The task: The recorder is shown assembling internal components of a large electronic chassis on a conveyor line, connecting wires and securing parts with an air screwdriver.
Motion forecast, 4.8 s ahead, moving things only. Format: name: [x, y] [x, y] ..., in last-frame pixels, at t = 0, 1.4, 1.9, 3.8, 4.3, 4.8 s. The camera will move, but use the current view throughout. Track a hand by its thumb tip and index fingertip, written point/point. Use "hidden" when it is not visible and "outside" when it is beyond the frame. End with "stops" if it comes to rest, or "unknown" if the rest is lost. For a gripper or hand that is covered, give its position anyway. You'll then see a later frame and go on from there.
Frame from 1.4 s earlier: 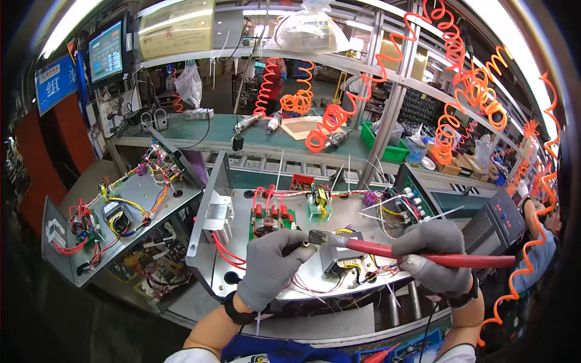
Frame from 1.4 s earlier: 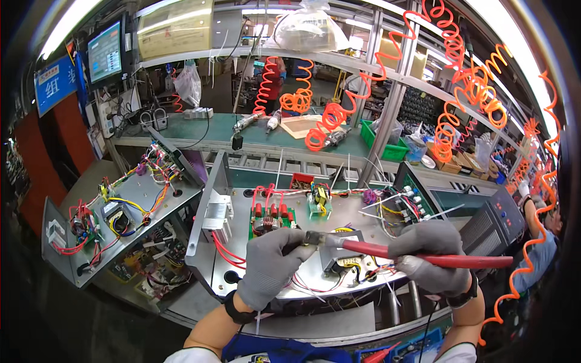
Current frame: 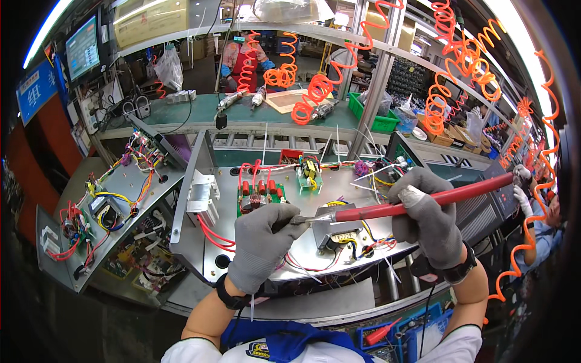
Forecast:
red-handled pliers: [396, 210] [508, 174] [502, 174] [425, 108] [408, 98] [410, 109]
black wire with ring terminal: [292, 222] [287, 234] [284, 237] hidden hidden hidden
left hand: [302, 225]/[298, 215] [279, 240]/[281, 224] [283, 243]/[284, 227] unknown
right hand: [411, 186]/[401, 199] [501, 156]/[489, 157] [495, 158]/[483, 158] [418, 123]/[414, 118] [405, 115]/[403, 113] [412, 127]/[408, 123]

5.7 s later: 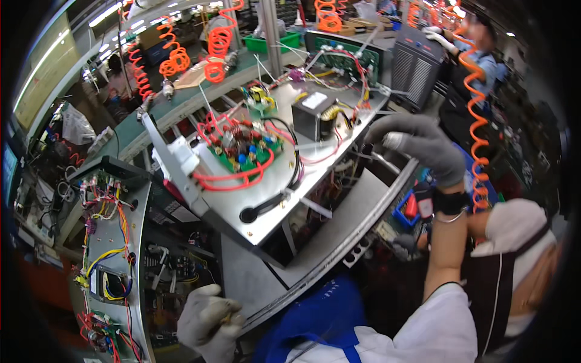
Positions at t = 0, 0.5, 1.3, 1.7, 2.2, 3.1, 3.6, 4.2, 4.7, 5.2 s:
silver air screwdriver: hidden hidden hidden hidden hidden [510, 224] [499, 256] [499, 214] [465, 226] [308, 330]
left hand: [240, 321]/[230, 309] [247, 316]/[244, 309] [267, 288]/[264, 285] [286, 278]/[281, 276] [291, 277]/[286, 276] [292, 296]/[290, 294] [311, 274]/[308, 273] [318, 275]/[314, 272] [301, 305]/[301, 300] [250, 324]/[250, 318]
right hand: [391, 139]/[376, 137] [338, 298]/[335, 289] [347, 249]/[344, 251] [352, 231]/[348, 229] [388, 212]/[375, 209] [502, 221]/[504, 226] [501, 248]/[506, 254] [492, 218]/[495, 223] [464, 222]/[461, 224] [326, 339]/[310, 336]

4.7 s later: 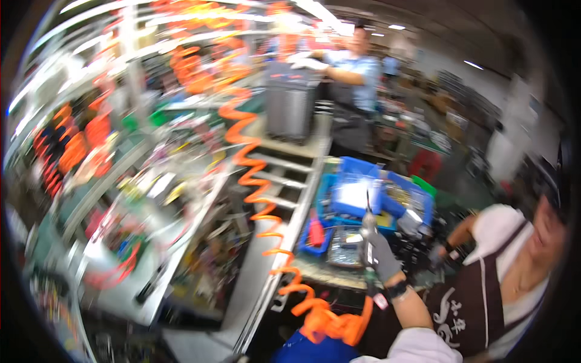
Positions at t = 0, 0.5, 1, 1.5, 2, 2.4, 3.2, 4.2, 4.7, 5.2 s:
silver air screwdriver: [369, 234] outside outside [209, 356] outside hidden hidden outside outside outside
left hand: [244, 361]/[244, 356] outside outside outside outside outside outside outside outside outside
right hand: [365, 232]/[363, 234] outside outside [227, 362]/[206, 345] outside outside outside outside outside outside

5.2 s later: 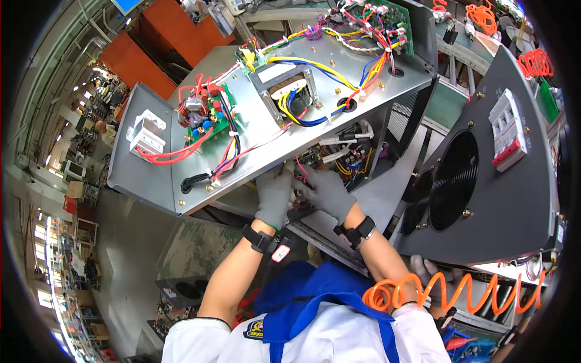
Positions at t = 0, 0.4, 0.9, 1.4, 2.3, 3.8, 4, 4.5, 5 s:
silver air screwdriver: [327, 212] [321, 211] [320, 215] [323, 214] [322, 213] [324, 215] [325, 208] [321, 194] [360, 234]
left hand: [292, 164]/[295, 169] [293, 163]/[298, 172] [296, 162]/[297, 178] [293, 166]/[287, 171] [289, 163]/[291, 171] [283, 182]/[288, 182] [286, 166]/[289, 171] [288, 167]/[298, 173] [289, 171]/[295, 169]
right hand: [300, 185]/[297, 167] [294, 185]/[299, 174] [302, 189]/[302, 177] [303, 190]/[302, 176] [299, 188]/[300, 181] [302, 186]/[303, 175] [306, 185]/[302, 171] [304, 172]/[308, 161] [352, 257]/[371, 240]

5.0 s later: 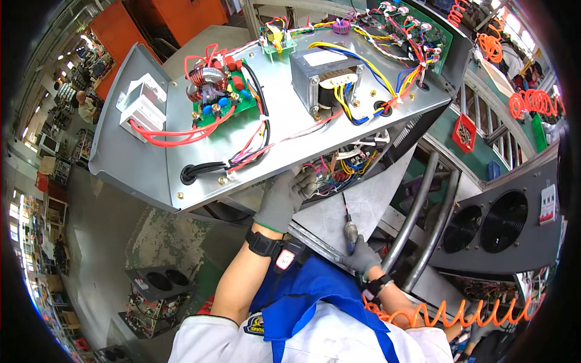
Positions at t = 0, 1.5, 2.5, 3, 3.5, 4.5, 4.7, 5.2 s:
silver air screwdriver: [350, 234] [330, 241] [332, 241] [333, 239] [328, 240] stops
left hand: [296, 165]/[300, 164] [292, 159]/[300, 161] [300, 171]/[305, 172] [298, 178]/[301, 173] [294, 160]/[296, 187] [292, 158]/[295, 179] [293, 157]/[297, 179] [297, 164]/[301, 185]
right hand: [342, 256]/[360, 240] [330, 271]/[326, 268] [323, 270]/[327, 253] [322, 268]/[338, 242] [333, 265]/[320, 254] [321, 260]/[328, 239] [322, 257]/[326, 240] [323, 254]/[326, 240]

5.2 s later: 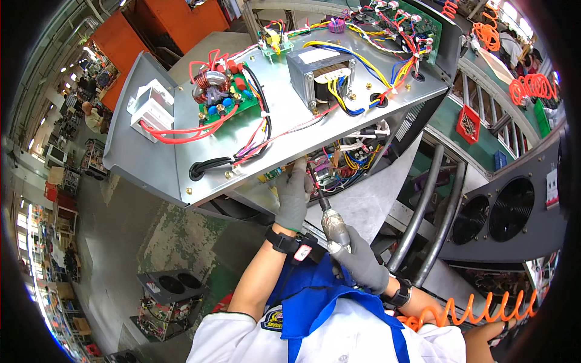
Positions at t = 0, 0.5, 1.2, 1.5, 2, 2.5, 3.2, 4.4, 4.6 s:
silver air screwdriver: [335, 229] [338, 228] [333, 229] [333, 228] [332, 228] [333, 228] [337, 227] [391, 226] [392, 224]
left hand: [301, 160]/[306, 180] [310, 213]/[314, 217] [341, 276]/[336, 270] [342, 282]/[335, 277] [340, 284]/[332, 288] [345, 283]/[333, 289] [343, 278]/[338, 285] [323, 151]/[333, 165] [326, 154]/[338, 167]
right hand: [329, 247]/[333, 234] [335, 248]/[334, 233] [339, 247]/[324, 241] [341, 246]/[322, 242] [336, 246]/[324, 236] [337, 246]/[326, 234] [337, 247]/[329, 229] [387, 262]/[382, 223] [388, 261]/[383, 220]

